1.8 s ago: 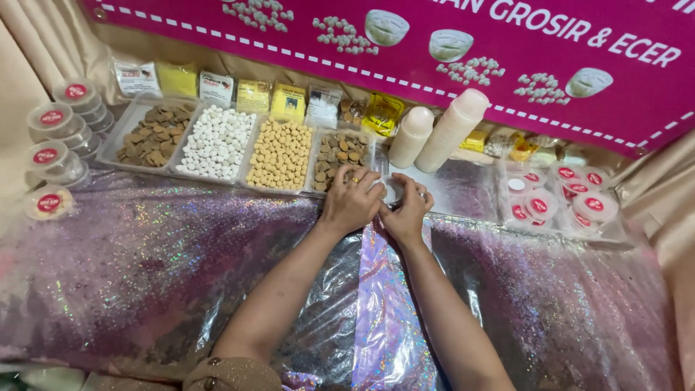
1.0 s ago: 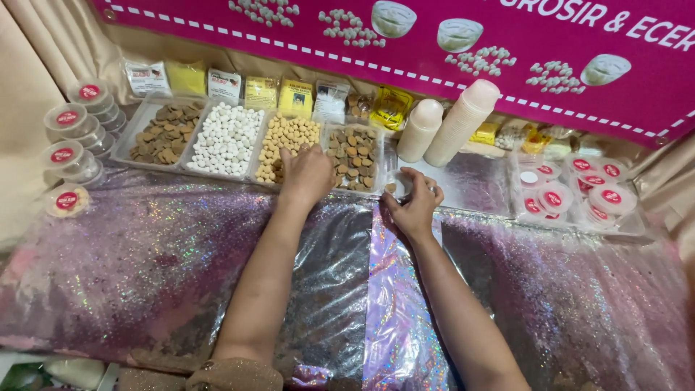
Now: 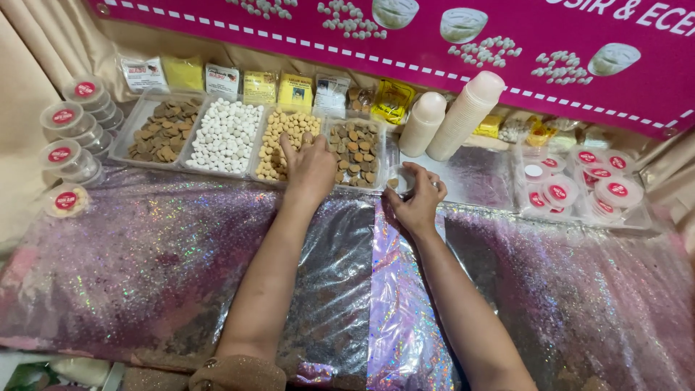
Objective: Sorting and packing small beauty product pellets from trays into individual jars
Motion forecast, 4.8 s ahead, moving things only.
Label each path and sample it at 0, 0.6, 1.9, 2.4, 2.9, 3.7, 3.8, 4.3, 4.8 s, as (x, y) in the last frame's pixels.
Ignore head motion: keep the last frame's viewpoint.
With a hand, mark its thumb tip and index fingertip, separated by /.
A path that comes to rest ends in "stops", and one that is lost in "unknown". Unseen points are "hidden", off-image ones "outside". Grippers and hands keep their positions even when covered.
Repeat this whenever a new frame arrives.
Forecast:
left hand: (330, 171)/(330, 171) (339, 172)/(337, 162) (390, 177)/(395, 170) (394, 183)/(399, 188) (391, 183)/(395, 179) (375, 158)/(384, 154) (358, 145)/(367, 142) (342, 170)/(343, 162) (342, 172)/(342, 163)

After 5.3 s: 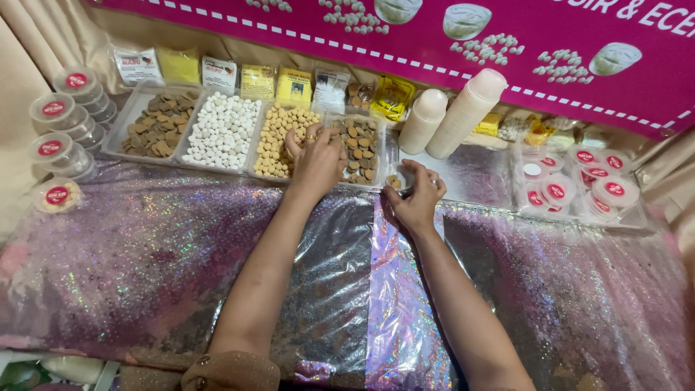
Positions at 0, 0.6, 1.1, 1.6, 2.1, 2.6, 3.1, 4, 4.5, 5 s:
left hand: (341, 165)/(340, 160) (396, 185)/(393, 182) (396, 187)/(392, 185) (395, 182)/(396, 183) (390, 188)/(395, 185) (305, 124)/(316, 115) (344, 158)/(342, 155) (352, 171)/(351, 164) stops

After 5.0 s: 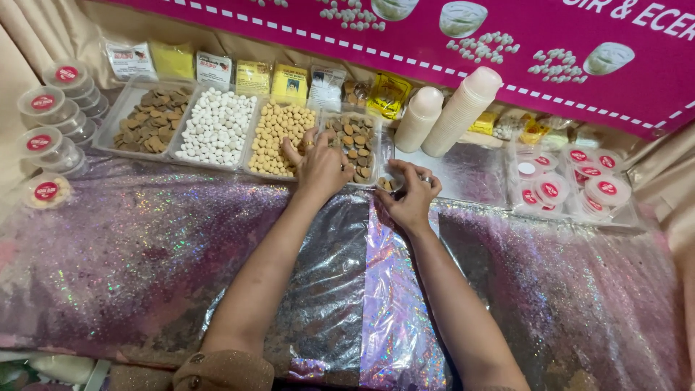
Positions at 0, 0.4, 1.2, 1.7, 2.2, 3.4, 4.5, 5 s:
left hand: (348, 170)/(346, 168) (370, 166)/(365, 162) (391, 182)/(389, 181) (389, 176)/(389, 172) (387, 177)/(384, 172) (342, 169)/(350, 167) (381, 167)/(382, 166) (387, 184)/(387, 180)

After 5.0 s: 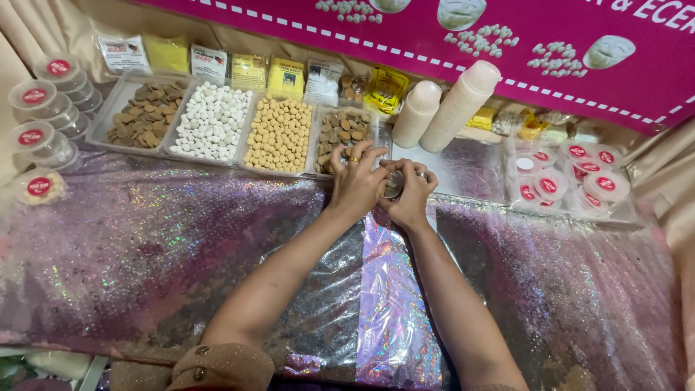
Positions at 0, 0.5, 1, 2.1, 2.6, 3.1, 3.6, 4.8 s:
left hand: (385, 180)/(384, 176) (384, 183)/(383, 183) (374, 170)/(378, 171) (381, 183)/(388, 171) (382, 180)/(390, 173) (332, 145)/(340, 141) (320, 157)/(331, 156) (384, 173)/(382, 169)

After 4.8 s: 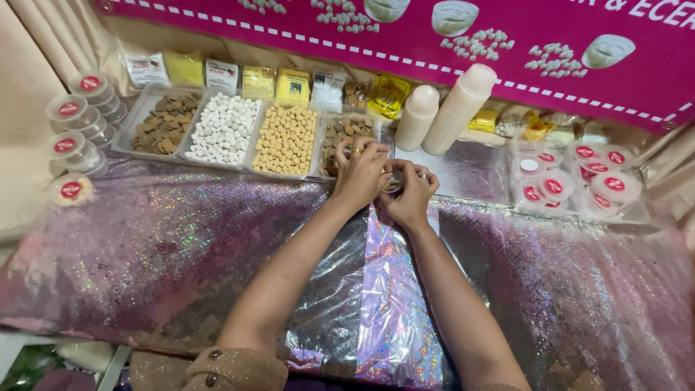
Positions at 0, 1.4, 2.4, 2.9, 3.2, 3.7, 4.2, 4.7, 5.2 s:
small clear plastic jar: (393, 180) (397, 182) (393, 171) (368, 184) (371, 190) (373, 204) (373, 202) (370, 202) (368, 198)
left hand: (387, 175)/(384, 171) (389, 178)/(398, 172) (377, 188)/(377, 184) (347, 163)/(386, 181) (357, 169)/(384, 179) (370, 183)/(388, 197) (369, 182)/(384, 192) stops
right hand: (380, 190)/(391, 168) (383, 187)/(394, 160) (374, 184)/(395, 154) (363, 207)/(368, 162) (361, 215)/(362, 170) (379, 160)/(383, 141) (338, 145)/(339, 133) (345, 143)/(349, 137) (373, 179)/(374, 175)

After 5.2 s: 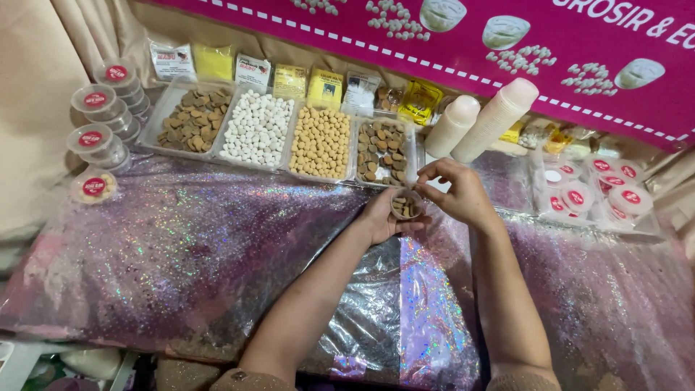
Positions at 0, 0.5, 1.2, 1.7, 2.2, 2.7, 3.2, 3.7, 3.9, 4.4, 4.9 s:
flat brown pellet: (414, 187) (423, 204) (416, 204) (413, 204) (414, 207) hidden hidden hidden hidden hidden hidden
right hand: (419, 188)/(421, 184) (426, 205)/(429, 199) (421, 205)/(424, 202) (420, 207)/(423, 205) (424, 209)/(419, 204) (427, 207)/(422, 204) (401, 159)/(402, 155) (363, 162)/(365, 152) (361, 164)/(362, 154) (368, 163)/(371, 154) (399, 166)/(403, 156)

